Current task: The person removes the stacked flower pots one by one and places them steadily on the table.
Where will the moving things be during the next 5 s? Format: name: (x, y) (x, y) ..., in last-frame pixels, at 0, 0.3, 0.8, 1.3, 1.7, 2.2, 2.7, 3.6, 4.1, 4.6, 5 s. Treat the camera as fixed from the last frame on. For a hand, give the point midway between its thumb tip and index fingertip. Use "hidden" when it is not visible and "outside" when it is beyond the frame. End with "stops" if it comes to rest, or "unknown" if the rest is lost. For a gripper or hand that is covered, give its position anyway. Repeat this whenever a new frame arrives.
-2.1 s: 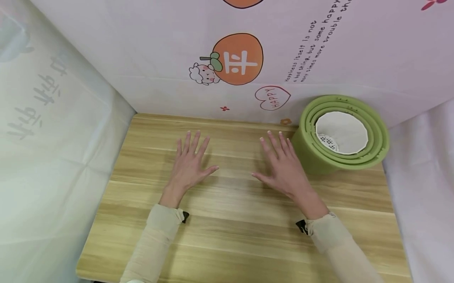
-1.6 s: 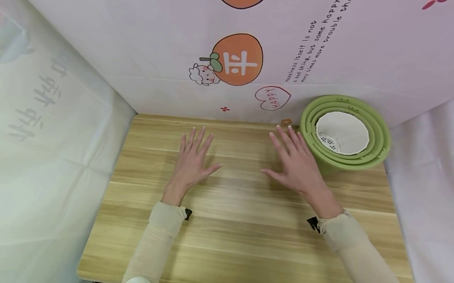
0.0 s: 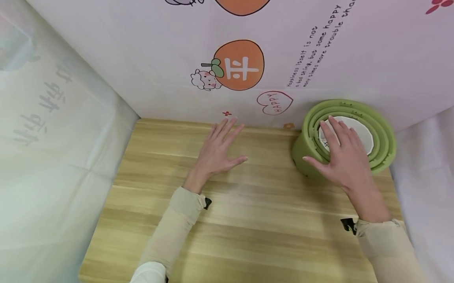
left hand: (249, 141) (253, 142) (264, 141) (275, 140) (284, 141) (294, 142) (305, 146) (320, 153) (325, 153) (326, 152) (330, 150)
right hand: (319, 140) (325, 141) (343, 141) (358, 138) (369, 139) (378, 139) (385, 141) (387, 139) stops

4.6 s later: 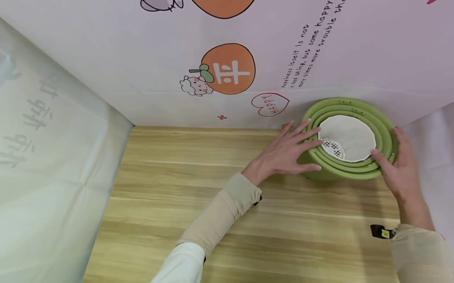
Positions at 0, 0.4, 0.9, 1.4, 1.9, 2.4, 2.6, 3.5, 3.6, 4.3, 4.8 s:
left hand: (326, 155) (330, 152) (331, 150) (333, 150) (329, 148) (330, 148) (331, 149) (337, 147) (338, 147) (335, 148) (334, 150)

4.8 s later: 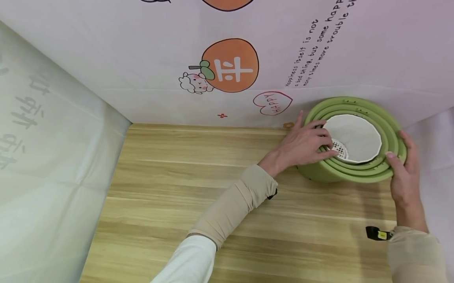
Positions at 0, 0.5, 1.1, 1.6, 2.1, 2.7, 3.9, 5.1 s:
small white flower pot: (351, 139) (351, 139) (351, 139) (354, 138) (355, 137) (358, 135) (362, 131) (367, 127)
left hand: (339, 152) (338, 152) (338, 151) (339, 150) (340, 148) (344, 146) (348, 144) (353, 140)

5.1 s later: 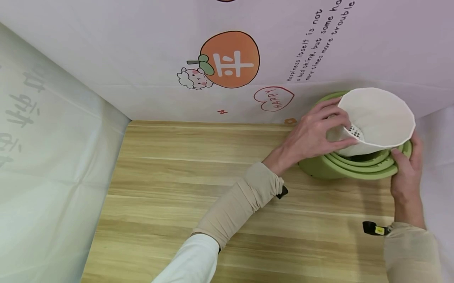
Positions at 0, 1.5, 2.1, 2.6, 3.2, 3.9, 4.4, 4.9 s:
small white flower pot: (372, 123) (374, 108) (363, 102) (352, 99) (332, 95) (290, 98) (272, 101) (260, 104)
left hand: (357, 137) (359, 124) (346, 121) (335, 118) (317, 115) (279, 116) (263, 119) (253, 124)

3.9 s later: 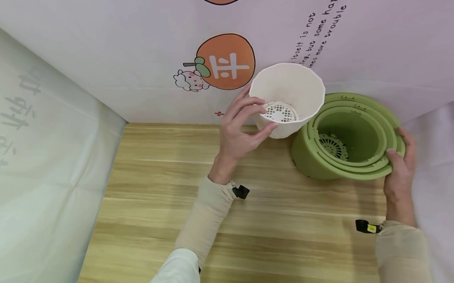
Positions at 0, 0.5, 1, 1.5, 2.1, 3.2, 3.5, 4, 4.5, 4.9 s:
small white flower pot: (286, 99) (268, 102) (256, 105) (243, 110) (229, 112) (206, 119) (199, 121) (186, 121) (177, 124) (169, 125)
left hand: (275, 117) (259, 121) (250, 126) (239, 129) (227, 131) (207, 139) (200, 140) (188, 141) (180, 143) (173, 143)

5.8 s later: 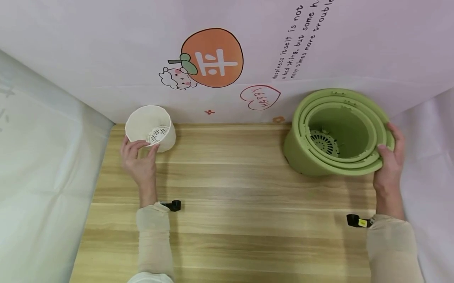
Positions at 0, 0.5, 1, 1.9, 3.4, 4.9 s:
left hand: (156, 144) (156, 145) (155, 145) (154, 142) (187, 133) (214, 136)

